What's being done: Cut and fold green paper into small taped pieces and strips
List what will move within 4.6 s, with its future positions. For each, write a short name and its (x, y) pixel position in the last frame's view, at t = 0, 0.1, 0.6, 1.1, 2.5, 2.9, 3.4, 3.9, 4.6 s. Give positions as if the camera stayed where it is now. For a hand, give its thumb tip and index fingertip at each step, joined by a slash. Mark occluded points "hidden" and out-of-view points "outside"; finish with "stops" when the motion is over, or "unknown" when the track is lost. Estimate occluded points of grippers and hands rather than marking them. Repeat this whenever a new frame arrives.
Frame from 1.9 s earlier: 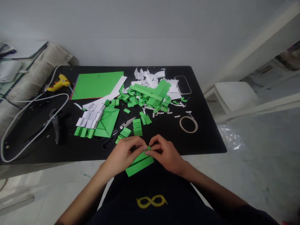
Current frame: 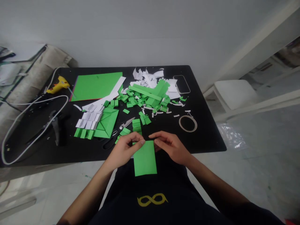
folded green paper piece: (145, 158) (145, 159) (146, 161) (147, 161) (143, 145) (144, 145) (146, 146) (151, 152) (155, 158)
left hand: (145, 140)/(143, 145) (145, 140)/(142, 145) (145, 142)/(143, 146) (145, 142)/(144, 146) (132, 137)/(131, 142) (132, 136)/(134, 137) (135, 136)/(137, 138) (143, 141)/(143, 145) (146, 144)/(146, 149)
right hand: (152, 141)/(148, 139) (153, 144)/(148, 140) (153, 145)/(149, 143) (154, 143)/(149, 143) (153, 139)/(154, 139) (155, 139)/(156, 140) (157, 142)/(157, 143) (152, 147)/(153, 150) (149, 143)/(149, 145)

